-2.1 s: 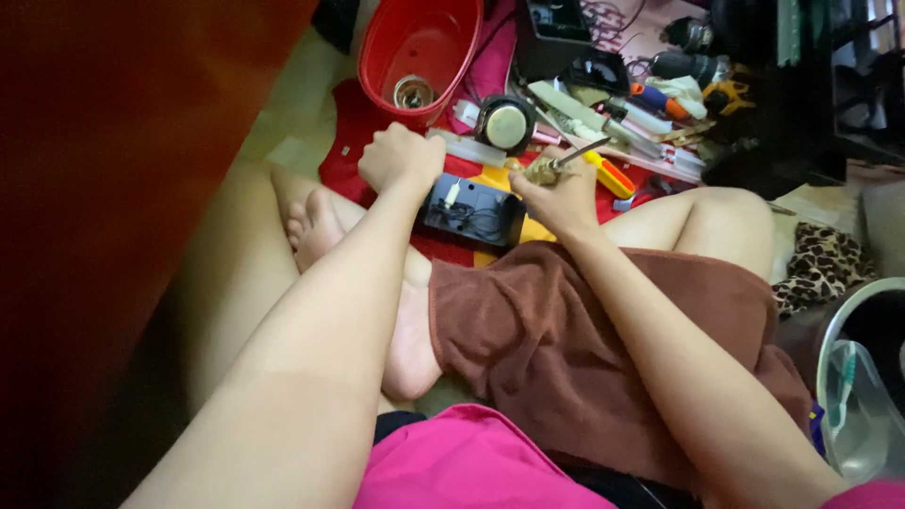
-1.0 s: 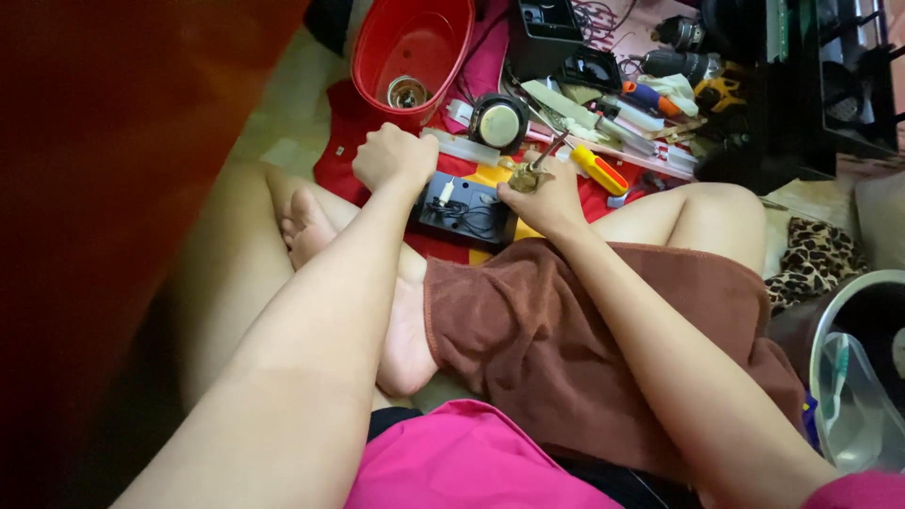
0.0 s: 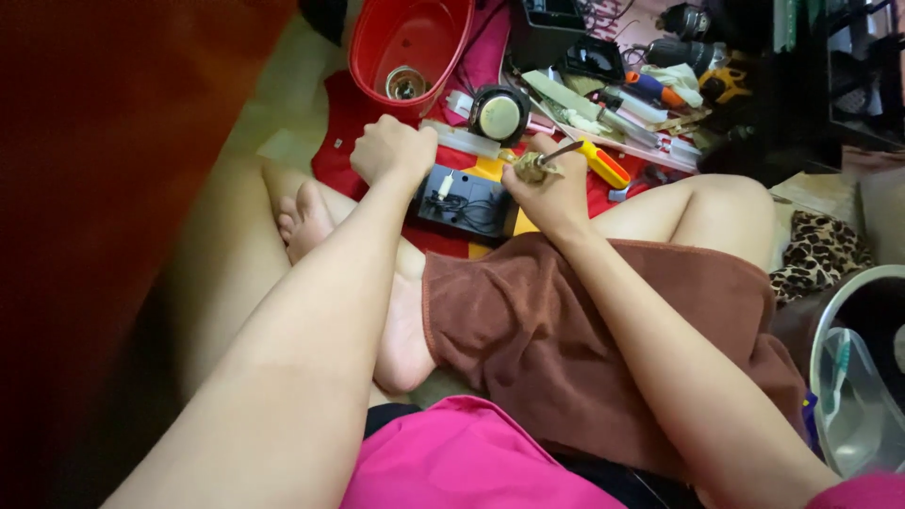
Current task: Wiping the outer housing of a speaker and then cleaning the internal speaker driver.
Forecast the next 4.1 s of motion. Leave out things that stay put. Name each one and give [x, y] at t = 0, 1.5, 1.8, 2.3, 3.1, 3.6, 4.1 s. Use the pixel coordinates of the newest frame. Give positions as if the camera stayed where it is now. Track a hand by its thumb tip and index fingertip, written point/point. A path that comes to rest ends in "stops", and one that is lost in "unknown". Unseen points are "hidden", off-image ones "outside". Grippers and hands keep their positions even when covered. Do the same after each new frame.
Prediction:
screwdriver with tan wrapped handle: [537, 165] [472, 155] [465, 157] [463, 169] [428, 120] [420, 104] [428, 119]
left hand: [420, 139]/[398, 145] [417, 121]/[399, 145] [415, 115]/[401, 135] [429, 202]/[407, 153] [423, 188]/[416, 175] [422, 178]/[421, 175] [444, 179]/[421, 168]
right hand: [502, 170]/[519, 159] [443, 158]/[455, 148] [439, 166]/[457, 152] [432, 152]/[439, 135] [404, 133]/[418, 119] [402, 122]/[412, 112] [409, 137]/[425, 129]

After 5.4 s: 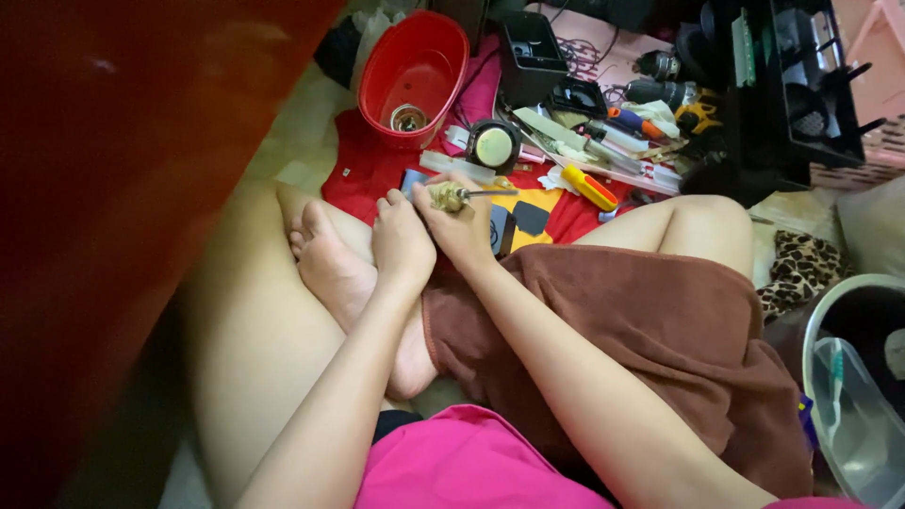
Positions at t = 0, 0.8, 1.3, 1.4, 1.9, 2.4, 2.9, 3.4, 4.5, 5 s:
screwdriver with tan wrapped handle: [452, 197] [453, 201] [452, 208] [453, 209] [466, 209] [502, 230] [502, 235] [500, 232] [508, 224] [520, 211]
left hand: [410, 210]/[401, 203] [407, 210]/[402, 208] [407, 213]/[400, 211] [407, 215]/[400, 212] [429, 227]/[405, 215] [427, 204]/[413, 210] [425, 205]/[412, 211] [416, 203]/[407, 213] stops
right hand: [414, 189]/[424, 186] [418, 201]/[426, 196] [417, 208]/[427, 203] [416, 209]/[426, 205] [430, 205]/[435, 200] [469, 239]/[475, 223] [480, 239]/[487, 233] [478, 242]/[491, 234] [493, 231]/[508, 229] [502, 207]/[518, 198]

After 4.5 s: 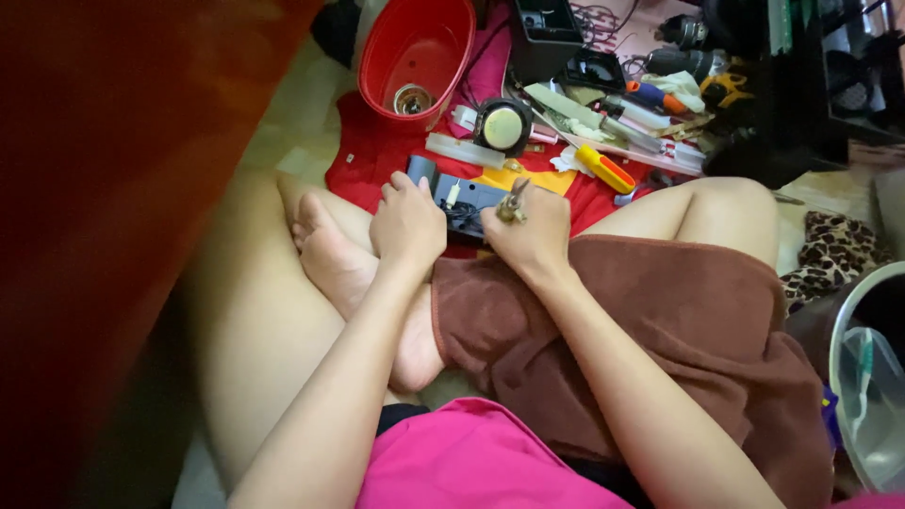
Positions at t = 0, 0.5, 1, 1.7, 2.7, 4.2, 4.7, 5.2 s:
screwdriver with tan wrapped handle: [511, 206] [523, 193] [514, 200] [515, 199] [519, 191] [556, 167] hidden hidden
red oval plastic tub: [416, 58] [416, 58] [416, 58] [416, 58] [416, 58] [424, 69] [465, 272] [487, 254]
round metal speaker driver covered in screws: [412, 100] [412, 100] [412, 100] [412, 100] [412, 100] [404, 114] [416, 301] [450, 295]
left hand: [422, 181]/[401, 185] [421, 181]/[400, 184] [420, 182]/[397, 182] [420, 181]/[396, 183] [419, 184]/[395, 183] [371, 133]/[364, 132] [372, 301]/[387, 315] [451, 327]/[429, 269]
right hand: [495, 214]/[511, 212] [504, 188]/[521, 179] [498, 205]/[518, 184] [500, 200]/[521, 182] [495, 192]/[515, 174] [562, 153]/[548, 170] [565, 191]/[566, 197] [589, 237]/[579, 226]

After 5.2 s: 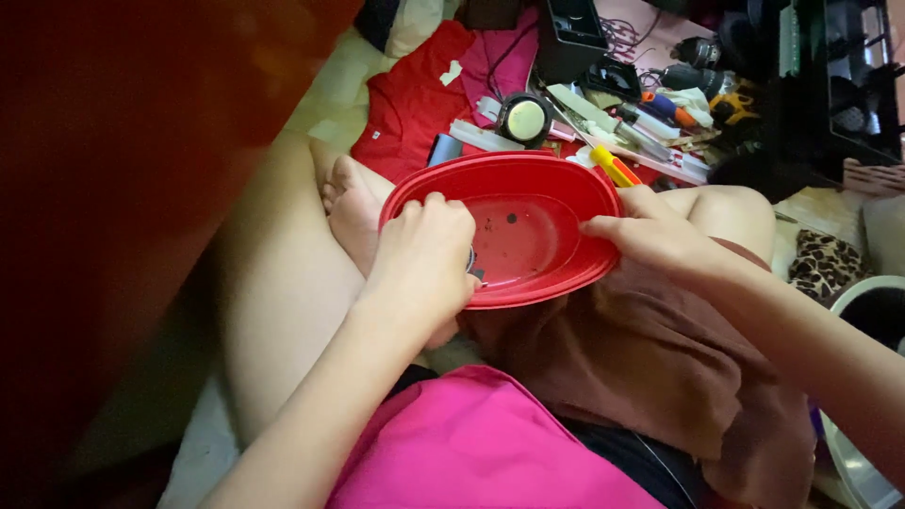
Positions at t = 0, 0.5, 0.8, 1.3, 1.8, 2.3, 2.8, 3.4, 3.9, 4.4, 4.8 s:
red oval plastic tub: [502, 232] [534, 278] stops
round metal speaker driver covered in screws: [468, 260] [478, 237] [471, 235] [482, 219] [492, 238] [503, 253] [506, 257] [499, 251] [502, 251] [507, 241] [517, 242]
left hand: [466, 291]/[451, 234] [491, 251]/[463, 228] [490, 249]/[459, 221] [446, 192]/[485, 201] [475, 197]/[478, 210] [488, 212]/[500, 231] [492, 217]/[508, 237] [484, 211]/[492, 224] [484, 211]/[492, 223] [484, 206]/[499, 221] [512, 206]/[503, 222]
right hand: [597, 224]/[588, 216] [542, 211]/[537, 183] [540, 248]/[533, 244] [538, 357]/[522, 333] [546, 232]/[528, 224] [539, 258]/[531, 226] [545, 235]/[538, 227] [561, 239]/[547, 218] [543, 266]/[539, 223] [547, 257]/[542, 217] [548, 258]/[548, 212]

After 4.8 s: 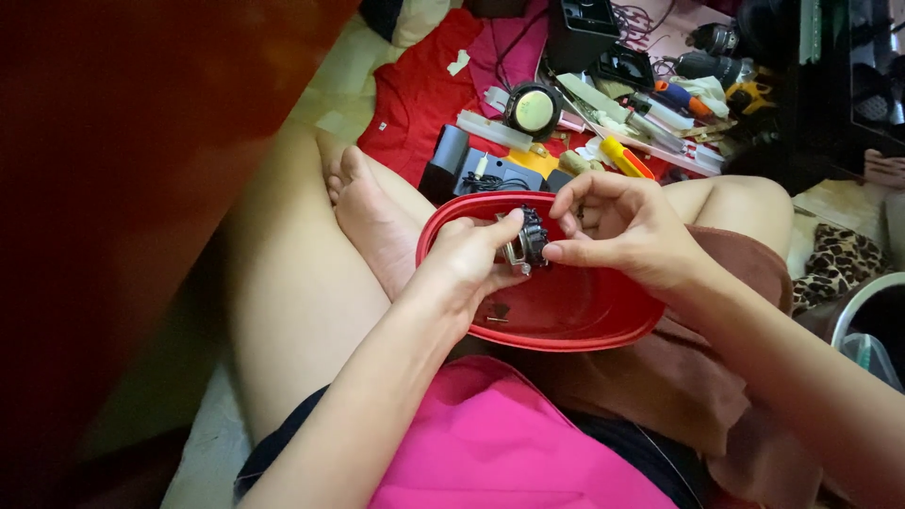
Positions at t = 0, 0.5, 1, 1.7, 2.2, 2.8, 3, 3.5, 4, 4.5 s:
round metal speaker driver covered in screws: [523, 240] [522, 249] [516, 251] [516, 247] [505, 251] [514, 251] [515, 249] [511, 254] [504, 251] [501, 254]
left hand: [519, 204]/[509, 220] [537, 220]/[507, 234] [538, 230]/[507, 250] [528, 241]/[489, 240] [502, 226]/[487, 239] [508, 236]/[494, 233] [513, 240]/[497, 231] [520, 240]/[496, 241] [516, 247]/[484, 245] [510, 249]/[475, 248]
right hand: [554, 257]/[555, 211] [543, 266]/[543, 233] [534, 255]/[533, 249] [567, 224]/[556, 211] [554, 248]/[544, 237] [547, 265]/[540, 240] [547, 265]/[543, 240] [539, 274]/[531, 251] [533, 264]/[528, 257] [517, 269]/[533, 265]

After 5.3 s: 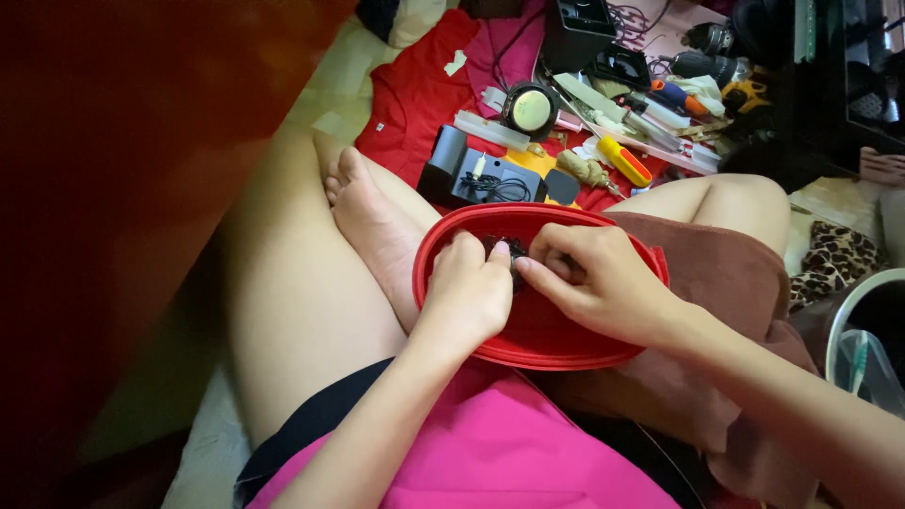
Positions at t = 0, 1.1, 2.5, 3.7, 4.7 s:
left hand: [499, 244]/[483, 256] [492, 238]/[499, 262] [487, 242]/[527, 244] [501, 210]/[509, 233] [495, 228]/[499, 244]
right hand: [530, 267]/[535, 272] [552, 250]/[547, 263] [578, 249]/[567, 249] [563, 279]/[561, 273] [539, 289]/[550, 255]

